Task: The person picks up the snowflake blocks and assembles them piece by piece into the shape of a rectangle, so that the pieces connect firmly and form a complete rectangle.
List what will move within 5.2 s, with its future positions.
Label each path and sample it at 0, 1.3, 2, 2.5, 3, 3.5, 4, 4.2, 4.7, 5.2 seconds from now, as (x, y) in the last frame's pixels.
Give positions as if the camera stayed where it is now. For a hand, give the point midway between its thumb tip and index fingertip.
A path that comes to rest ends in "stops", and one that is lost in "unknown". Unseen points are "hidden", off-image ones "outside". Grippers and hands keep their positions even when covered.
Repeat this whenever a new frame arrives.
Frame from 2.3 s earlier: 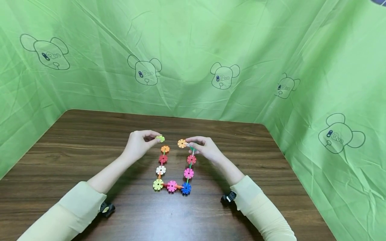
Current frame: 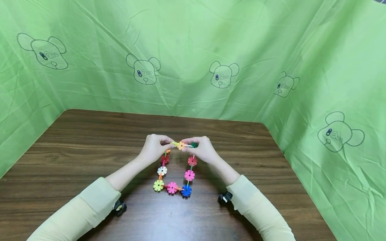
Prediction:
left hand: (174, 145) (171, 145) (165, 148) (164, 145) stops

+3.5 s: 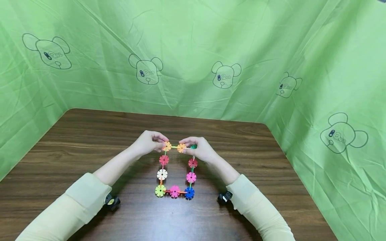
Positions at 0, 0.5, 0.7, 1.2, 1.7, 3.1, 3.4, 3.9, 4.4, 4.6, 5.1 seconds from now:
lime-green snowflake block: (174, 147) (174, 147) (175, 147) (176, 146) (176, 147) (179, 147) (188, 140) (191, 137) (196, 137) stops
multicolored snowflake block frame: (177, 170) (178, 170) (178, 170) (178, 170) (179, 171) (180, 170) (183, 163) (183, 158) (182, 154) (180, 154) (178, 148)
left hand: (165, 144) (165, 144) (166, 143) (167, 143) (167, 143) (171, 142) (165, 148) (160, 164) (157, 152) (156, 146) (158, 134)
right hand: (180, 147) (180, 147) (180, 147) (178, 147) (178, 148) (179, 147) (188, 142) (192, 138) (196, 135) stops

